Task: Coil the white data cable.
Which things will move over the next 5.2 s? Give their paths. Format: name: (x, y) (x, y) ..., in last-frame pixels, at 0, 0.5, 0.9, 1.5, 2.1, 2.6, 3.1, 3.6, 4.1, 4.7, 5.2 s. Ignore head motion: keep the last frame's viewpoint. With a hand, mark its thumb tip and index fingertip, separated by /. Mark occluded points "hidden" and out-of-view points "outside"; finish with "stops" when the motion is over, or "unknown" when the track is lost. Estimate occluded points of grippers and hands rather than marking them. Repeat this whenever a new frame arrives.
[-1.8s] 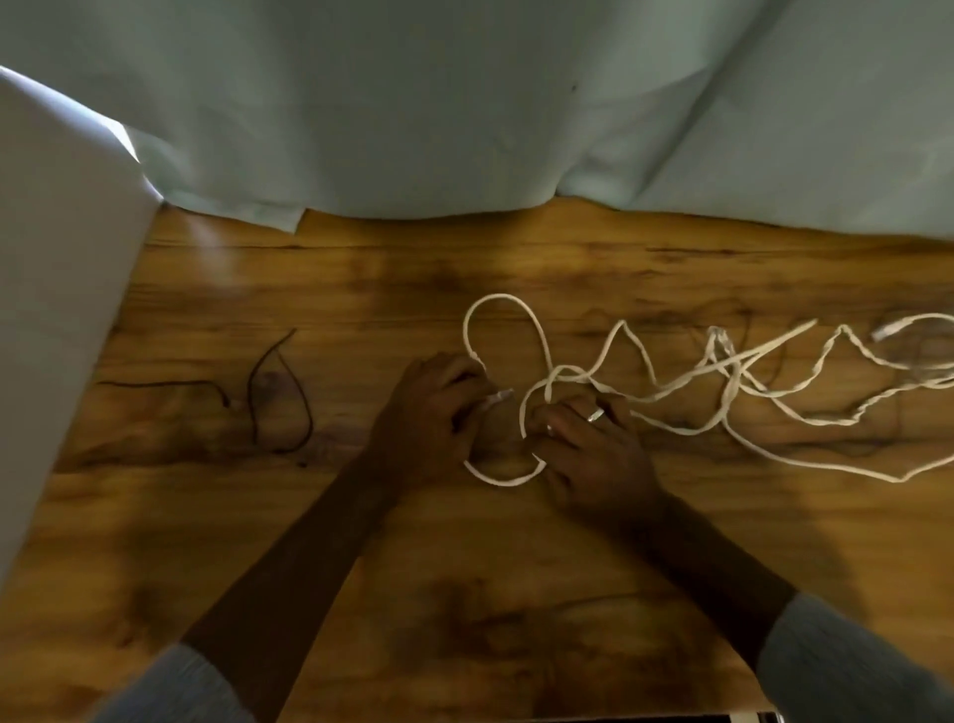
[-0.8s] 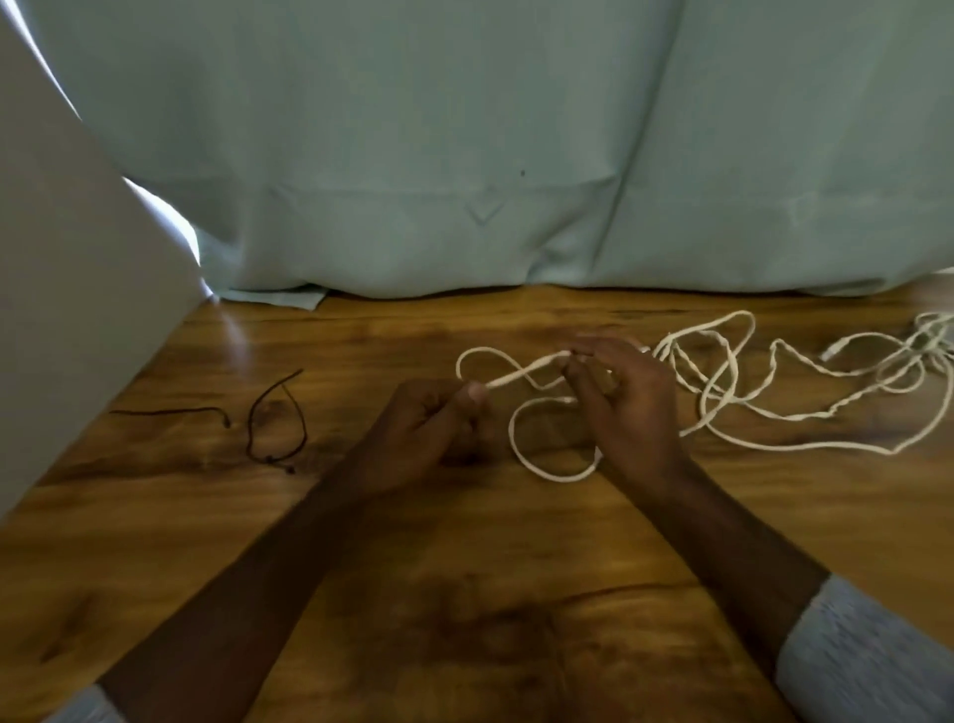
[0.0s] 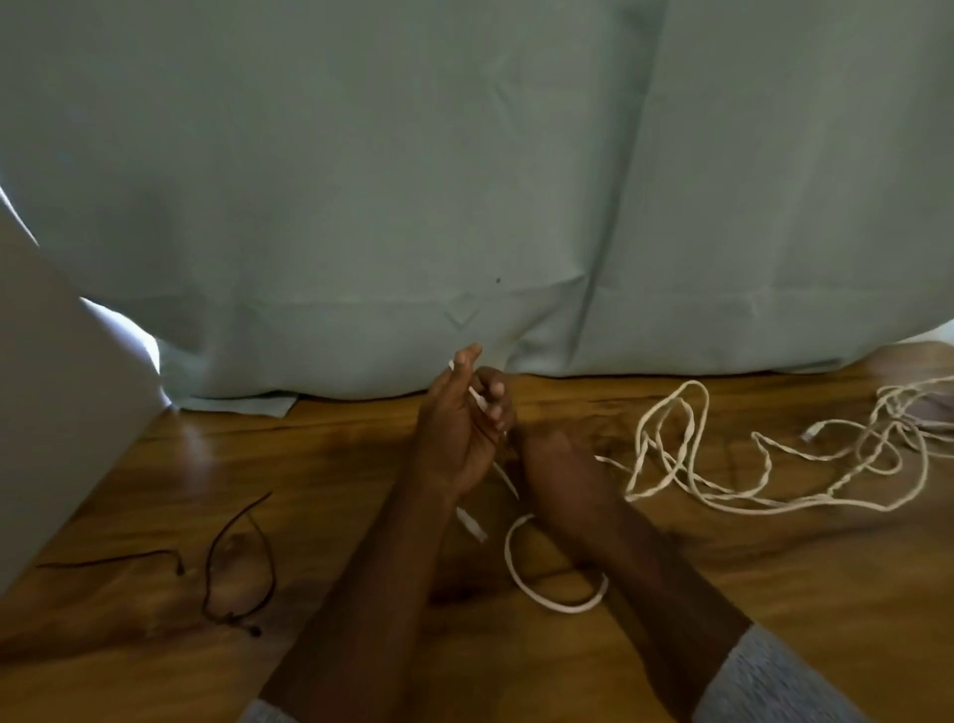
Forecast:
white data cable: (499, 467) (497, 449) (517, 442) (503, 432) (510, 425) (510, 425) (520, 444) (506, 414) (445, 392) (478, 401) (510, 447)
left hand: (471, 354)/(484, 344) (485, 379)/(503, 374) (519, 417)/(517, 471) (502, 417)/(507, 482) (520, 444)/(564, 449) (515, 426)/(547, 443) (519, 439)/(513, 474) (502, 413)/(546, 412) (433, 349)/(464, 331) (498, 398)/(507, 387) (517, 399)/(536, 475)
right hand: (517, 455)/(514, 447) (499, 462)/(492, 454) (559, 430)/(538, 422) (556, 428)/(558, 394) (559, 392)/(563, 400) (565, 430)/(545, 383) (536, 433)/(513, 425) (534, 412)/(513, 399) (527, 470)/(510, 456) (509, 446)/(508, 438) (529, 430)/(529, 437)

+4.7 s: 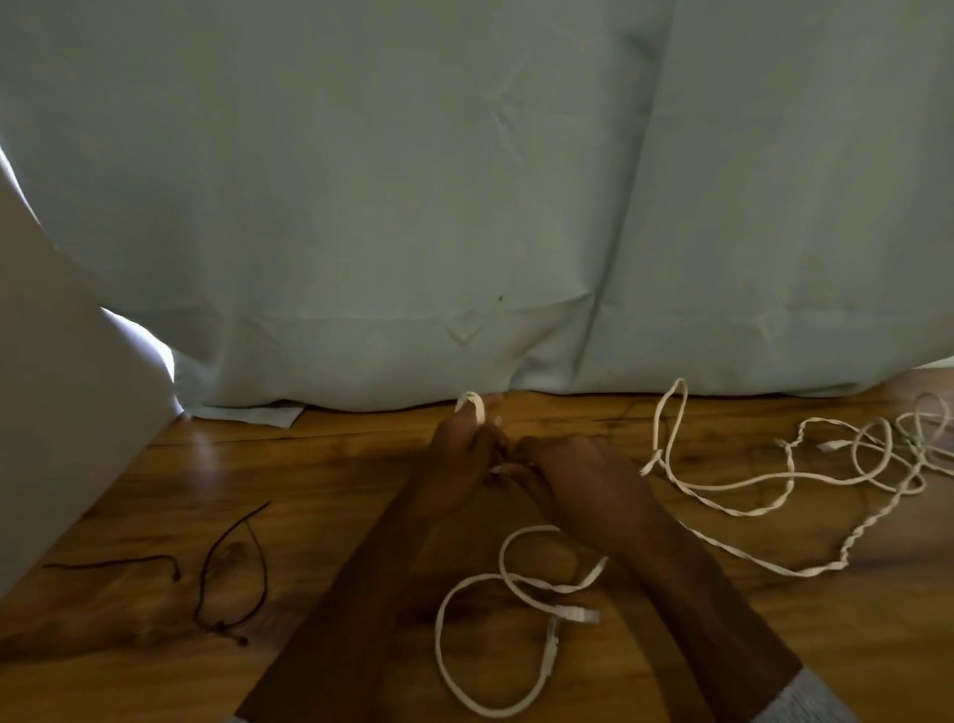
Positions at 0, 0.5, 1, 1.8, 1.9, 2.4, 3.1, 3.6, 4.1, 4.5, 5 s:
white data cable: (474, 417) (502, 465) (522, 483) (508, 471) (511, 475) (508, 475) (519, 434) (448, 413) (492, 417) (514, 462) (507, 463)
left hand: (495, 415)/(505, 404) (511, 417)/(528, 495) (521, 434)/(506, 483) (502, 425)/(506, 474) (513, 433)/(509, 480) (505, 424)/(496, 478) (507, 389)/(539, 408) (437, 372)/(445, 379) (516, 416)/(518, 436) (512, 410)/(526, 483) (504, 434)/(505, 466)
right hand: (501, 465)/(502, 456) (522, 449)/(523, 455) (521, 443)/(527, 464) (531, 451)/(525, 453) (534, 453)/(524, 457) (536, 449)/(522, 451) (542, 475)/(531, 430) (514, 504)/(505, 493) (487, 521)/(509, 532) (510, 452)/(517, 459) (539, 429)/(541, 454)

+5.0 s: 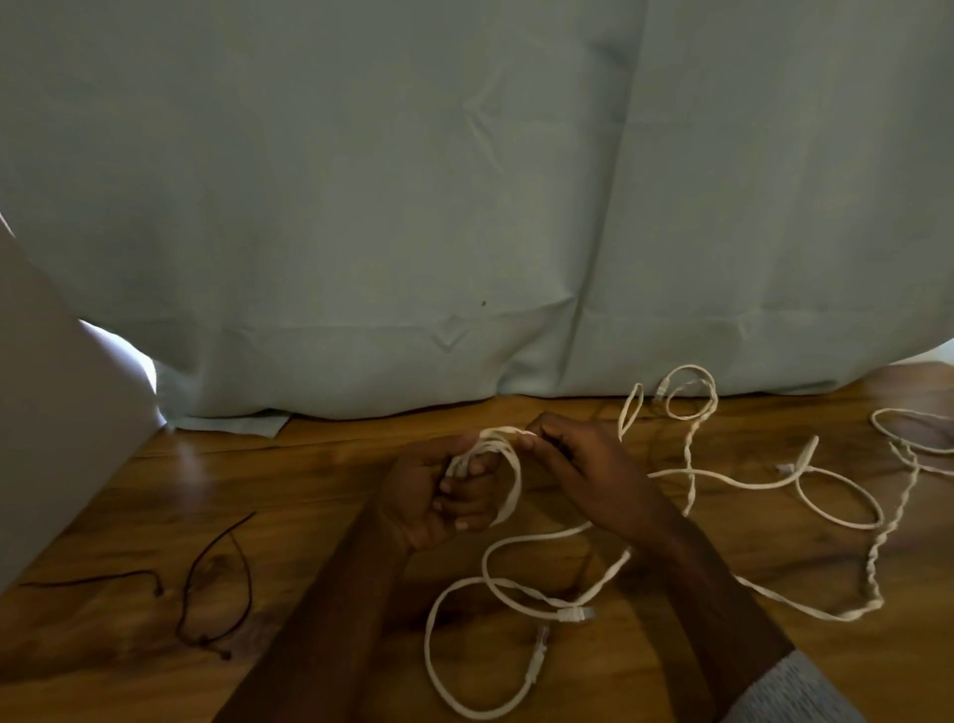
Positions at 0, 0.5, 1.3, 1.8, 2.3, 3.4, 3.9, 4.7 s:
white data cable: (490, 467) (457, 441) (428, 429) (477, 431) (502, 464) (508, 455) (472, 424) (425, 408)
left hand: (487, 438)/(488, 471) (442, 405)/(444, 431) (427, 398)/(436, 384) (504, 431)/(505, 442) (493, 414)/(533, 484) (477, 397)/(491, 445) (442, 382)/(485, 395) (426, 375)/(437, 369)
right hand: (522, 432)/(524, 457) (513, 456)/(517, 469) (500, 527)/(498, 501) (503, 457)/(491, 468) (518, 436)/(519, 450) (534, 416)/(528, 436) (509, 467)/(494, 429) (489, 517)/(467, 495)

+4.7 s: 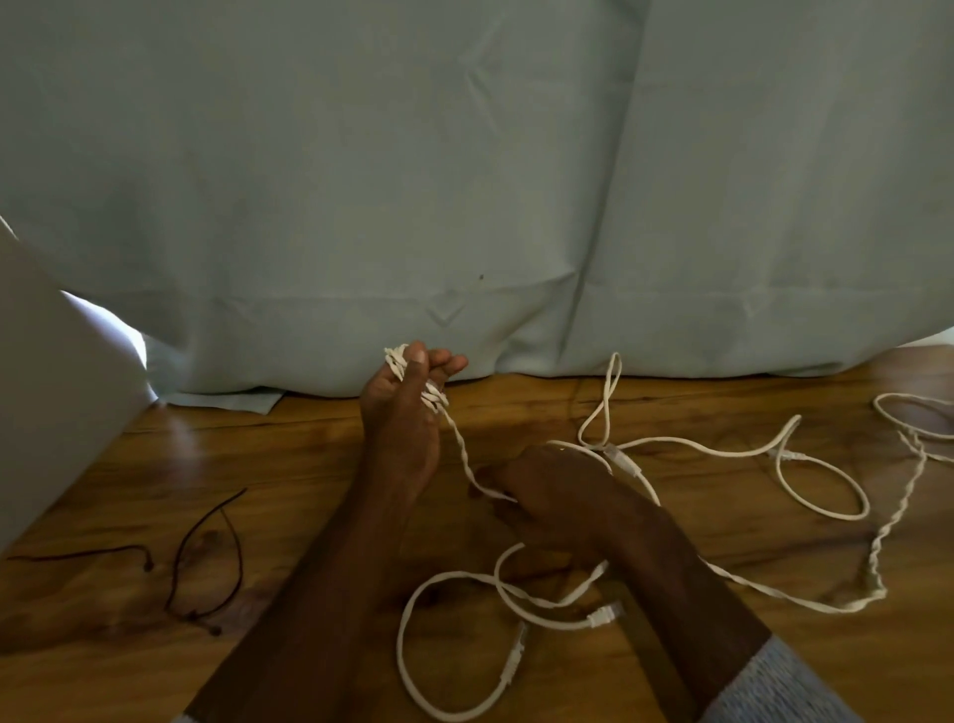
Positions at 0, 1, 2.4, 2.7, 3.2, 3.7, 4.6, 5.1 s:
white data cable: (420, 385) (505, 447) (427, 364) (410, 367) (487, 408) (515, 449) (476, 443) (489, 433)
left hand: (421, 350)/(433, 345) (501, 398)/(501, 454) (399, 332)/(426, 332) (406, 336)/(419, 345) (499, 420)/(505, 394) (518, 410)/(525, 451) (461, 383)/(468, 440) (495, 409)/(497, 406)
right hand: (485, 496)/(463, 473) (510, 420)/(521, 426) (485, 468)/(483, 460) (466, 487)/(470, 474) (488, 461)/(483, 468) (515, 419)/(536, 431) (508, 405)/(477, 413) (503, 421)/(503, 424)

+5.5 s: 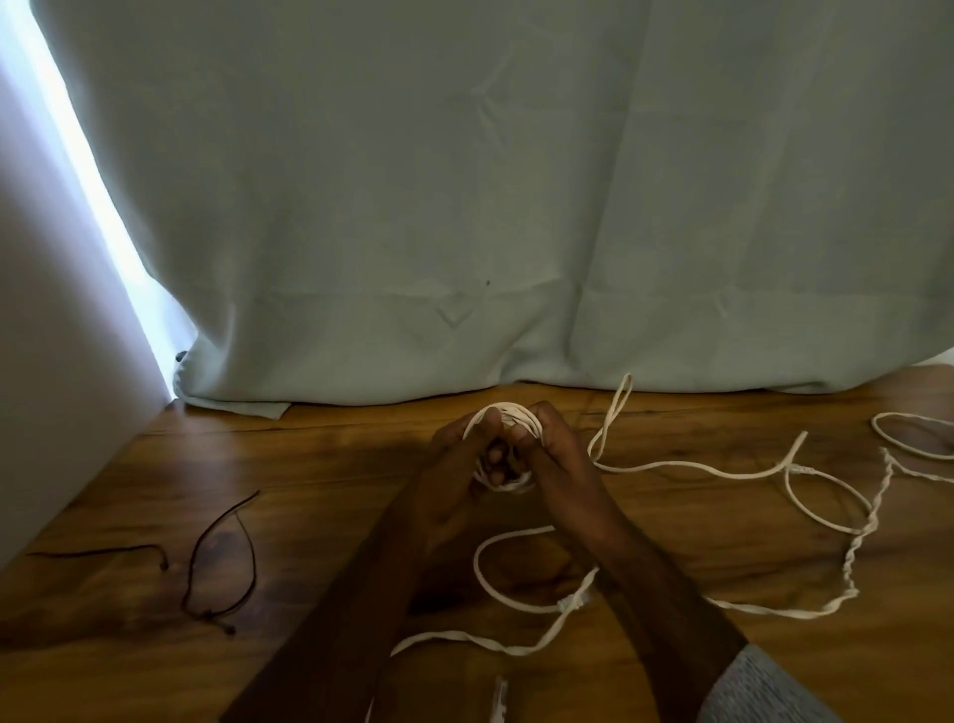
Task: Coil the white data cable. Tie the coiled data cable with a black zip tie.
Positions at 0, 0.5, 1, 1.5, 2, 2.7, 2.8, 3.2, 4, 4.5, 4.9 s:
white data cable: (504, 444) (466, 468) (253, 537) (116, 563) (129, 565) (375, 456) (391, 454) (379, 448) (379, 445) (398, 449) (381, 454)
black zip tie: (253, 564) (253, 564) (242, 555) (230, 547) (263, 535) (421, 430) (429, 421) (408, 429) (385, 458) (383, 441) (372, 440)
left hand: (500, 412)/(519, 430) (439, 411)/(469, 441) (229, 478)/(256, 498) (72, 521)/(79, 530) (81, 520)/(101, 524) (329, 426)/(350, 429) (346, 423)/(372, 435) (329, 414)/(363, 435) (332, 413)/(359, 424) (375, 422)/(389, 435) (359, 422)/(373, 427)
right hand: (515, 424)/(504, 424) (458, 450)/(463, 457) (232, 533)/(250, 521) (225, 542)/(262, 556) (279, 538)/(289, 525) (436, 454)/(425, 458) (449, 453)/(433, 454) (411, 462)/(410, 450) (406, 486)/(394, 487) (397, 470)/(386, 472) (388, 474)/(377, 447)

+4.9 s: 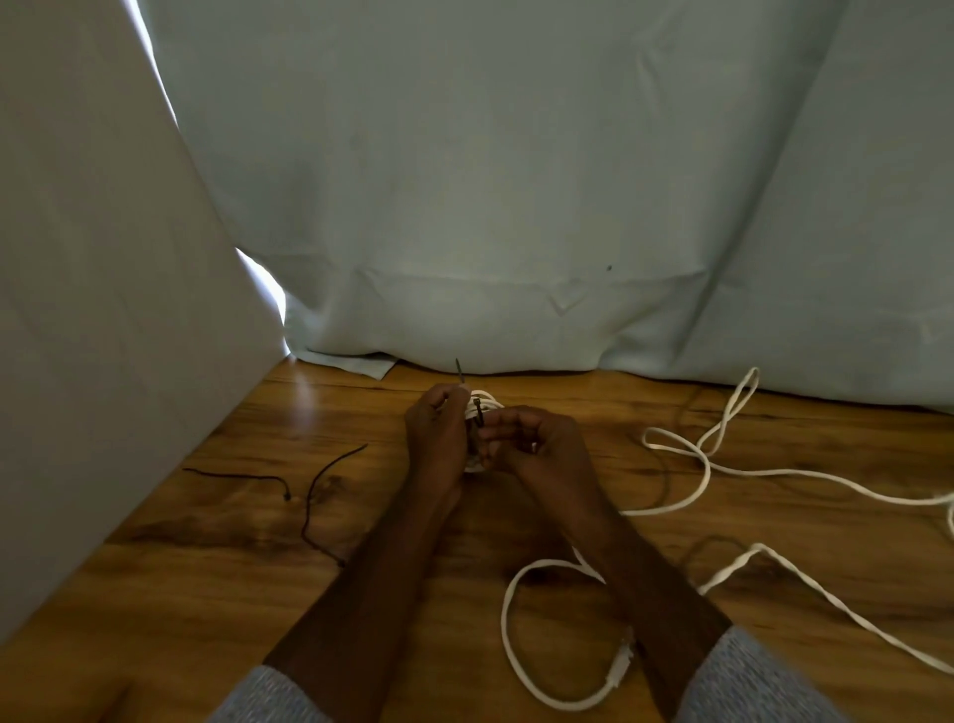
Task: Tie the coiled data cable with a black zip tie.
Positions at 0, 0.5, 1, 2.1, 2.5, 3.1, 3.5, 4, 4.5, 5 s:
white data cable: (481, 425) (514, 464) (525, 465) (526, 464) (526, 467) (523, 466) (523, 468) stops
black zip tie: (477, 410) (513, 418) (530, 418) (546, 418) (537, 422) (532, 422) (534, 423) (533, 424) (532, 424) (525, 428)
left hand: (463, 391)/(476, 398) (507, 403)/(526, 413) (531, 399)/(529, 407) (537, 418)/(544, 419) (536, 421)/(546, 423) (532, 419)/(549, 423) (534, 420)/(551, 422) (534, 422)/(549, 423) (531, 422)/(549, 424) (530, 423)/(545, 430)
right hand: (490, 445)/(482, 417) (515, 405)/(512, 395) (534, 404)/(532, 399) (569, 411)/(578, 401) (546, 409)/(542, 388) (547, 425)/(543, 407) (547, 425)/(543, 408) stops

